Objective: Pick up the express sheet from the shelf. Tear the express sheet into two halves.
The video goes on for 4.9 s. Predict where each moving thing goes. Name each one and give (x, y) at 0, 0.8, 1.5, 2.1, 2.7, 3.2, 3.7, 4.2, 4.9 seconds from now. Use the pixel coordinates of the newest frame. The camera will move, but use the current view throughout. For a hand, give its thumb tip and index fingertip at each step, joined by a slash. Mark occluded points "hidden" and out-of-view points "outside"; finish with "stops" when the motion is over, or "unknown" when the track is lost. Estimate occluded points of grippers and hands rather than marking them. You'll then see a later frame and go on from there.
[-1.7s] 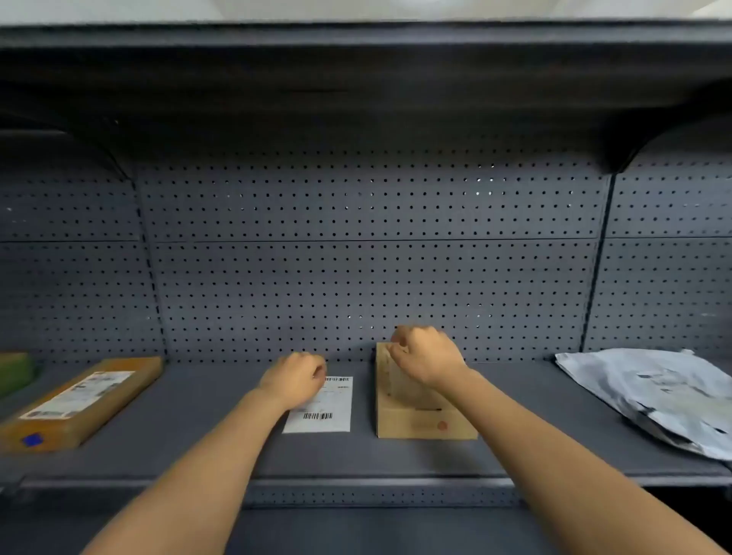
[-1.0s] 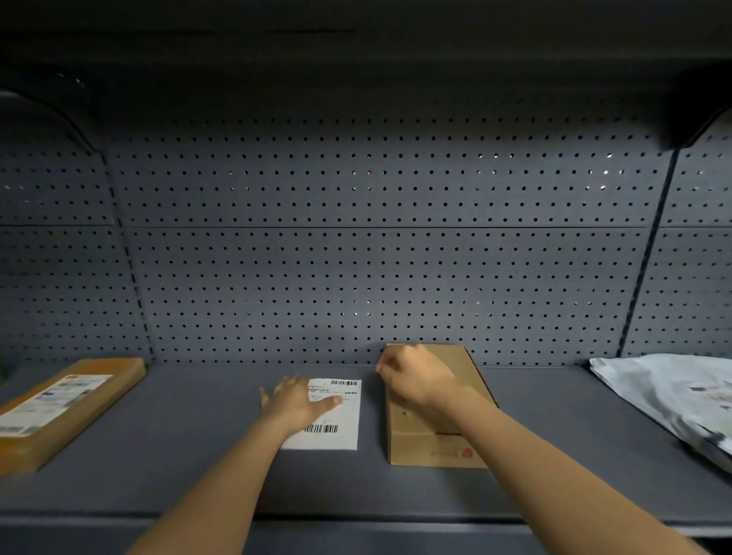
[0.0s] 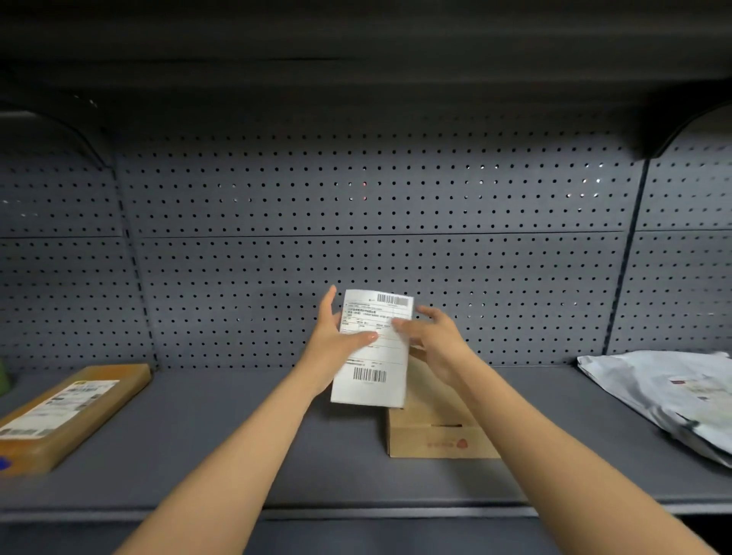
white printed shipping label: (373, 348) (428, 361) (424, 367) (422, 383) (393, 372) (385, 338) (377, 331) (375, 342) (365, 346)
left hand: (375, 336)/(336, 287) (376, 311)/(388, 315) (386, 314)/(397, 318) (396, 312)/(411, 314) (390, 311)/(403, 313) (389, 313)/(400, 316) (394, 308)/(402, 317) (396, 316)/(394, 322) (384, 311)/(387, 317)
right hand: (391, 325)/(413, 307) (441, 321)/(440, 307) (433, 312)/(438, 305) (399, 301)/(412, 324) (406, 303)/(404, 316) (389, 309)/(381, 318) (400, 313)/(390, 322) (392, 310)/(382, 317) (387, 305)/(375, 316)

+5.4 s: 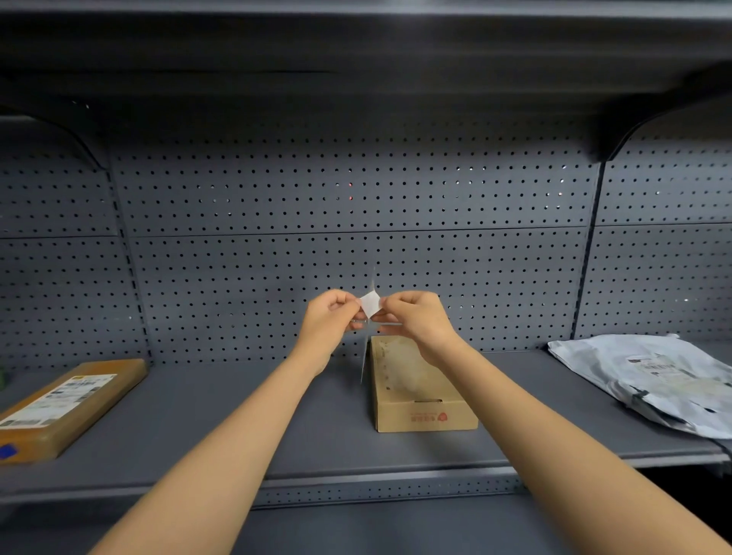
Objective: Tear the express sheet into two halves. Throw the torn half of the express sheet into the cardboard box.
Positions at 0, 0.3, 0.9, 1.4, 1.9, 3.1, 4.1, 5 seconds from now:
white printed shipping label: (373, 311) (371, 308) (382, 303) (428, 298) (391, 295) outside outside outside
translucent white backing paper: (366, 304) (343, 315) (303, 315) (297, 330) (309, 319) hidden hidden hidden
left hand: (354, 304)/(362, 307) (320, 311)/(325, 313) (252, 325)/(255, 326) (235, 325)/(231, 324) (268, 310)/(272, 304) unknown
right hand: (381, 300)/(373, 309) (394, 303)/(388, 313) (430, 307)/(423, 313) (488, 312)/(481, 313) (418, 285)/(410, 282) outside outside outside

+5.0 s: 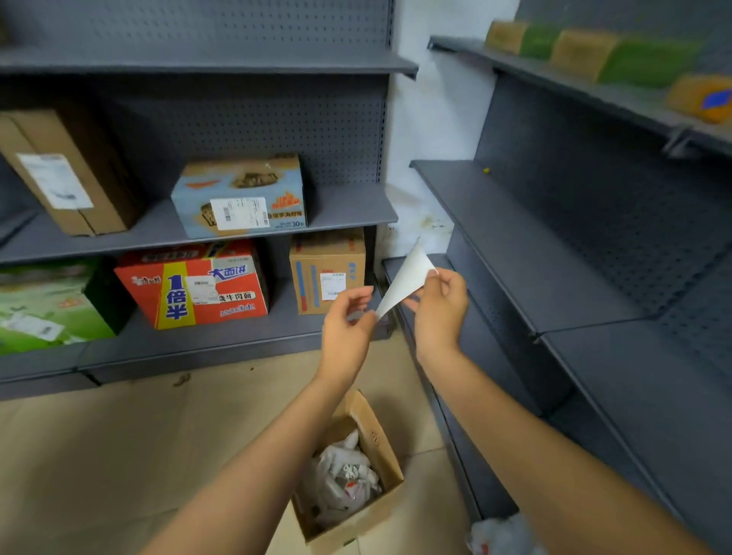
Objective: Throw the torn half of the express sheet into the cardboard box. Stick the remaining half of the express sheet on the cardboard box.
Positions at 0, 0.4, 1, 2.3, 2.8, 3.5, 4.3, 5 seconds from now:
white printed shipping label: (406, 278) outside hidden hidden hidden hidden hidden hidden
left hand: (371, 314)/(375, 290) (585, 71)/(620, 7) unknown
right hand: (431, 273)/(425, 273) outside unknown

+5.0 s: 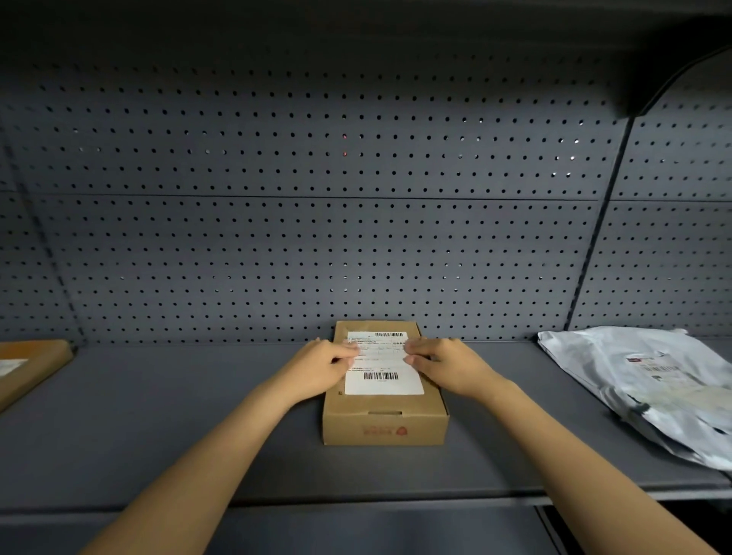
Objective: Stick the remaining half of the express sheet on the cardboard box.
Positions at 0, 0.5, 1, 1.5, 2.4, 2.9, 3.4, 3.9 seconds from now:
left hand: (353, 359)/(361, 345) (368, 375)/(381, 364) (353, 371)/(364, 359) (360, 385)/(366, 367) (350, 360)/(355, 367) (367, 348)/(371, 335) (374, 342)/(376, 346) (353, 340)/(354, 347)
right hand: (406, 357)/(402, 348) (388, 372)/(379, 370) (403, 372)/(405, 374) (401, 384)/(393, 376) (407, 366)/(404, 358) (386, 348)/(385, 351) (387, 339)/(380, 347) (400, 341)/(400, 349)

